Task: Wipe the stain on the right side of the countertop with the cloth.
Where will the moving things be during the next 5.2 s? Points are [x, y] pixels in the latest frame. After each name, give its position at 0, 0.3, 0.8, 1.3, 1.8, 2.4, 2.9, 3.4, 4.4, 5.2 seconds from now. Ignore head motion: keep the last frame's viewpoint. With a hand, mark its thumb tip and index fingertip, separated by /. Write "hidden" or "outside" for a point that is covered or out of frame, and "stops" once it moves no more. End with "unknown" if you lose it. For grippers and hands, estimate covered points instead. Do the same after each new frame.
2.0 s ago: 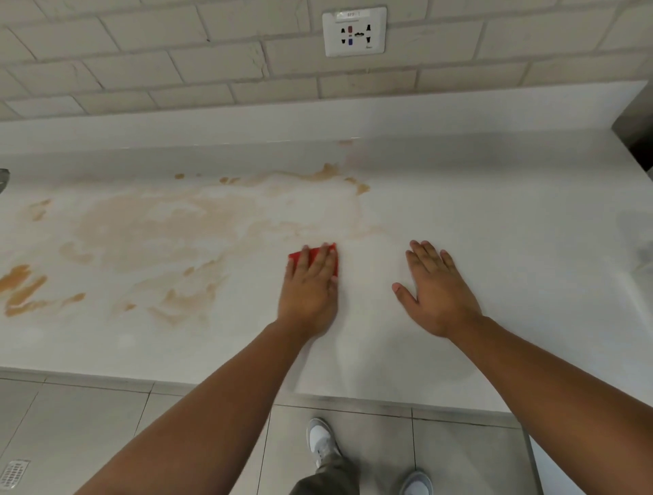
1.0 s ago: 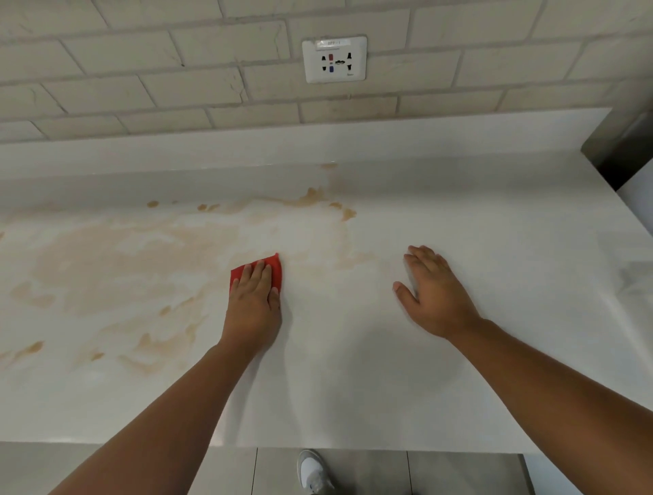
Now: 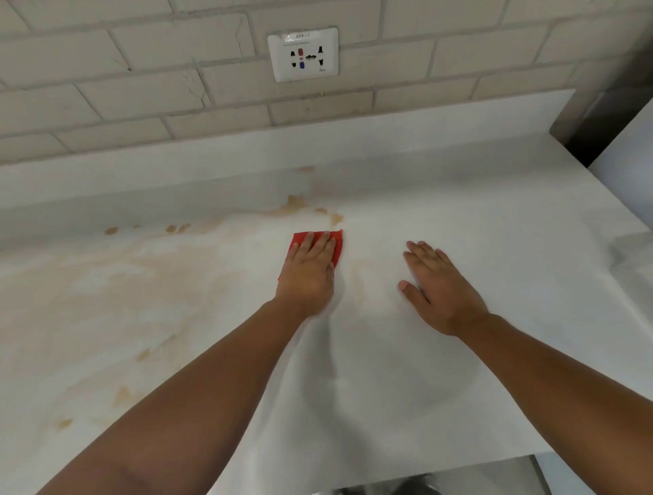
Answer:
red cloth: [313, 255] [326, 279] [397, 276] [303, 304] [380, 334] [456, 346] [285, 395] [496, 358] [308, 214] [307, 199]
left hand: [328, 259]/[331, 232] [326, 299]/[337, 274] [405, 291]/[421, 269] [326, 312]/[311, 281] [388, 358]/[389, 323] [489, 373]/[480, 332] [313, 413]/[293, 370] [519, 383]/[518, 341] [322, 220]/[313, 200] [318, 205]/[322, 188]
right hand: [404, 281]/[408, 250] [413, 270]/[410, 246] [462, 274]/[449, 256] [463, 296]/[452, 272] [470, 304]/[452, 277] [502, 315]/[482, 289] [515, 415]/[499, 366] [577, 396]/[565, 351] [389, 233]/[387, 217] [368, 204]/[376, 192]

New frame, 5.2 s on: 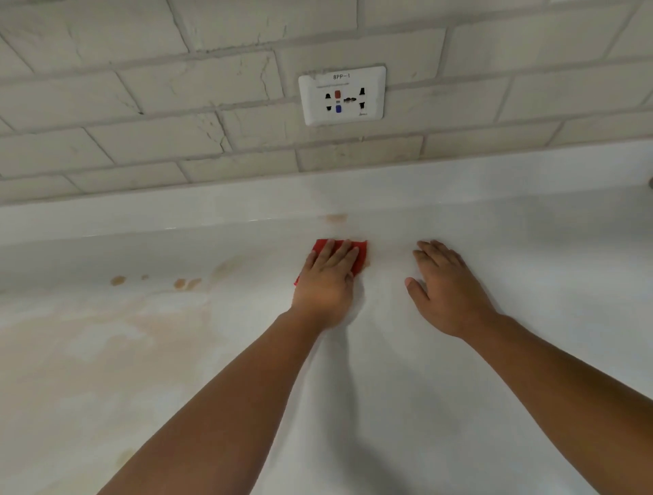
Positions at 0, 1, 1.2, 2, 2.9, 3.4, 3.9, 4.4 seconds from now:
red cloth: [335, 260] [344, 224] [375, 231] [376, 269] [329, 270] [483, 288] [414, 296] [508, 435]
left hand: [348, 270]/[353, 246] [355, 230]/[355, 209] [381, 240]/[392, 220] [385, 282]/[391, 266] [349, 275]/[337, 252] [502, 310]/[504, 278] [437, 307]/[427, 273] [524, 469]/[532, 419]
right hand: [410, 277]/[419, 255] [425, 264]/[432, 243] [439, 266]/[443, 244] [450, 277]/[453, 255] [523, 311]/[520, 275] [603, 334]/[587, 297] outside/[623, 329] outside/[640, 402]

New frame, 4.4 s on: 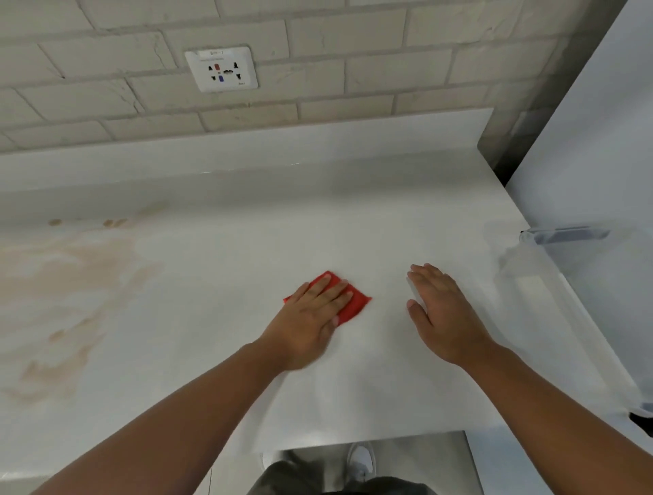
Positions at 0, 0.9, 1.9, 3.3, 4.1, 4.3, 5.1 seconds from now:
red cloth: [329, 299] [161, 290] [213, 181] [123, 237] [107, 248] [143, 242] [133, 344]
left hand: [333, 316]/[347, 291] [178, 295]/[180, 269] [218, 183]/[227, 169] [121, 251]/[141, 234] [104, 255]/[129, 239] [145, 248]/[162, 228] [131, 358]/[160, 333]
right hand: [414, 299]/[411, 273] [212, 290]/[225, 267] [218, 202]/[229, 185] [174, 236]/[192, 218] [180, 268]/[194, 243] [184, 282]/[199, 256] [176, 353]/[190, 319]

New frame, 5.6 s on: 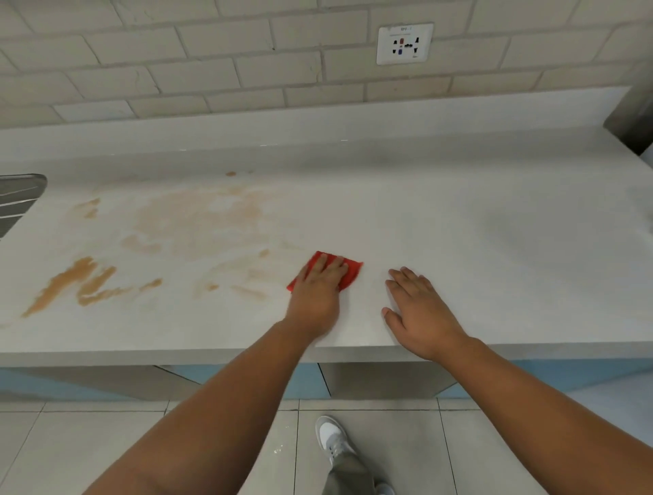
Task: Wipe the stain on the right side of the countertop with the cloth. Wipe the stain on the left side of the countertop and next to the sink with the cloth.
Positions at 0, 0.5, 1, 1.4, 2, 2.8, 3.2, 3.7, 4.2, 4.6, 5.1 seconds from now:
red cloth: [325, 275] [236, 297] [320, 304] [408, 306] [581, 282] [416, 282] [334, 272] [306, 249] [266, 275] [243, 260] [257, 274]
left hand: [331, 282]/[344, 259] [260, 297]/[245, 277] [331, 319]/[332, 292] [435, 317]/[420, 290] [599, 302]/[610, 277] [426, 289]/[421, 265] [332, 286]/[338, 262] [179, 271]/[187, 260] [163, 284]/[174, 273] [164, 293]/[173, 280] [159, 292]/[169, 281]
right hand: [386, 305]/[388, 277] [395, 316]/[395, 285] [445, 320]/[444, 291] [529, 328]/[531, 300] [651, 337]/[651, 313] [485, 284]/[480, 259] [330, 285]/[329, 257] [291, 251]/[306, 227] [252, 282]/[264, 254] [226, 267]/[239, 240] [238, 287]/[252, 255]

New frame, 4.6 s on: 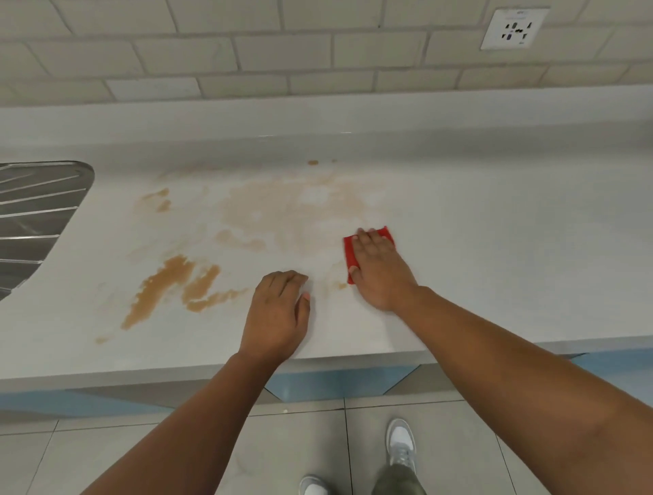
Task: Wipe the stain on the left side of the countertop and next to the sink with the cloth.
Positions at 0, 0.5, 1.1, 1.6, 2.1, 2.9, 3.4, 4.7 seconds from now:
red cloth: [368, 255] [393, 271] [369, 290] [337, 278] [347, 249] [390, 219] [383, 186] [374, 145]
left hand: [302, 294]/[301, 279] [297, 293]/[297, 280] [280, 285]/[282, 272] [289, 286]/[302, 308] [344, 213]/[365, 224] [421, 220]/[399, 213] [399, 185]/[390, 171] [386, 146]/[386, 134]
right hand: [352, 264]/[358, 234] [376, 285]/[381, 250] [360, 311]/[353, 275] [334, 279]/[319, 270] [356, 223]/[335, 218] [436, 203]/[427, 190] [420, 187]/[418, 172] [410, 155]/[409, 141]

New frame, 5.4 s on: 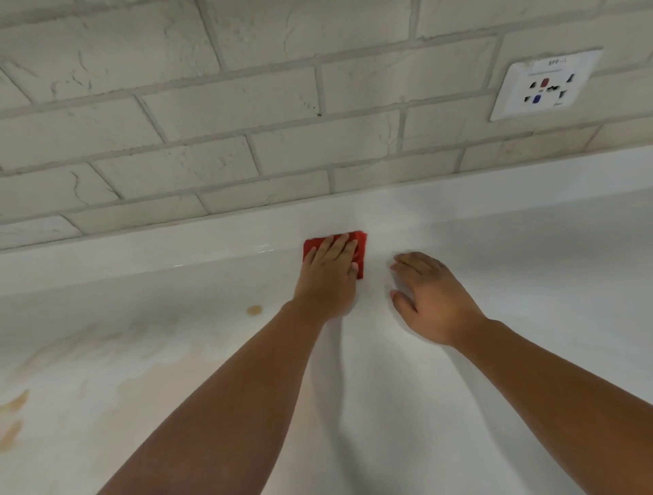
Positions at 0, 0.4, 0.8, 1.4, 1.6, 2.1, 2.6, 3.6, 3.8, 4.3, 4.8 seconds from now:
red cloth: [334, 256] [359, 279] [284, 265] [262, 328] [239, 306] [282, 316] [292, 368] [316, 313] [277, 346] [335, 313] [383, 378]
left hand: [352, 263]/[351, 236] [379, 287]/[379, 256] [300, 271]/[298, 247] [279, 336]/[282, 302] [258, 314]/[255, 285] [304, 331]/[298, 291] [318, 380]/[313, 336] [340, 325]/[333, 290] [303, 357]/[292, 319] [361, 325]/[352, 290] [418, 396]/[405, 347]
right hand: [393, 290]/[394, 268] [419, 295]/[416, 271] [433, 302]/[427, 276] [366, 336]/[363, 307] [366, 341]/[363, 311] [365, 347]/[364, 316] [379, 352]/[376, 321] [403, 367]/[403, 321] [403, 369]/[403, 320] [427, 354]/[421, 313] [453, 372]/[445, 329]

